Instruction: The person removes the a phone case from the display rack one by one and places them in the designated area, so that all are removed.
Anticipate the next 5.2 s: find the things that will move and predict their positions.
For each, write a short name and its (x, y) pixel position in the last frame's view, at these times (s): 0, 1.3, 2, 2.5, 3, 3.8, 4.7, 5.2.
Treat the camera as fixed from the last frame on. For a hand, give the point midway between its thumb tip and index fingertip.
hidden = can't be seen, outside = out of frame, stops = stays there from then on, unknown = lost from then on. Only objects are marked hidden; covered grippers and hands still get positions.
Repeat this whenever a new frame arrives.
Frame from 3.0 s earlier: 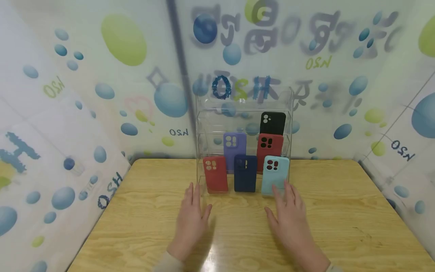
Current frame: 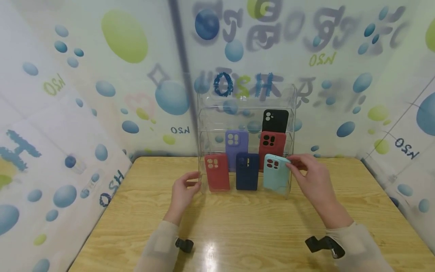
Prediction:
light blue phone case: (277, 174) (233, 203) (210, 227) (210, 232) (212, 231) (212, 234) stops
right hand: (284, 163) (240, 186) (215, 202) (216, 204) (218, 206) (219, 205) (246, 161) (251, 157)

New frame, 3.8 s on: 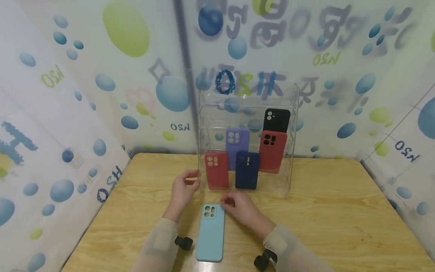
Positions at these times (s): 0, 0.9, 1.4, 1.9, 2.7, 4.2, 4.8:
navy blue phone case: (247, 170) (247, 170) (247, 171) (247, 171) (248, 170) (241, 199) (241, 218)
right hand: (217, 204) (247, 160) (252, 156) (252, 157) (254, 158) (249, 179) (246, 193)

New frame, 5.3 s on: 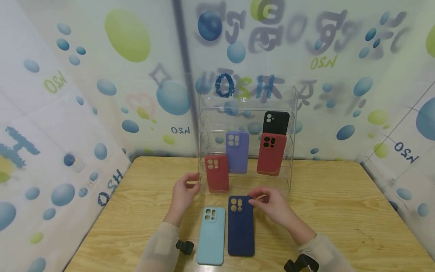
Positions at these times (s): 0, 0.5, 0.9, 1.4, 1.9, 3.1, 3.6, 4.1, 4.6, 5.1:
navy blue phone case: (241, 225) (240, 230) (240, 234) stops
right hand: (246, 198) (244, 203) (244, 207) (245, 209) (245, 210) (231, 185) (225, 171) (222, 161) stops

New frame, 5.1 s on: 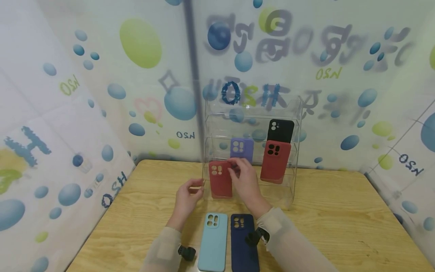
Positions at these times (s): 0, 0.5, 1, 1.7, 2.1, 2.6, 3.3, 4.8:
red phone case: (220, 179) (221, 178) (224, 177) (232, 177) (238, 181) (248, 186) (262, 199) (274, 230)
right hand: (224, 165) (226, 166) (229, 165) (239, 164) (246, 167) (256, 171) (271, 181) (278, 205)

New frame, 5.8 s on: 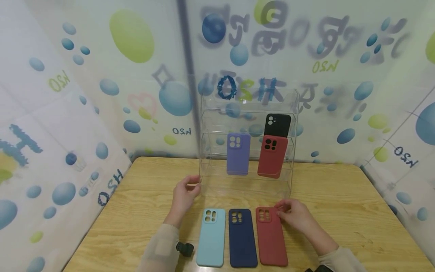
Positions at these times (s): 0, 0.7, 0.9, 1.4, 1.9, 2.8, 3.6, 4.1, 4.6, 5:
right hand: (273, 211) (272, 212) (271, 210) (272, 189) (276, 161) (283, 142) (282, 143) (282, 144) (283, 145) (286, 142)

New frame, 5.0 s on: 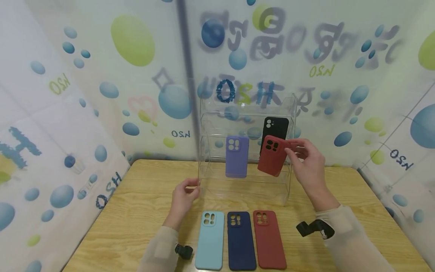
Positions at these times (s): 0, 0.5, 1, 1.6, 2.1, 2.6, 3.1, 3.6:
red phone case: (273, 156) (273, 154) (280, 168) (289, 191) (296, 208) (298, 220) (297, 228) (297, 233)
right hand: (284, 145) (288, 143) (293, 154) (300, 171) (304, 187) (304, 197) (301, 204) (297, 209)

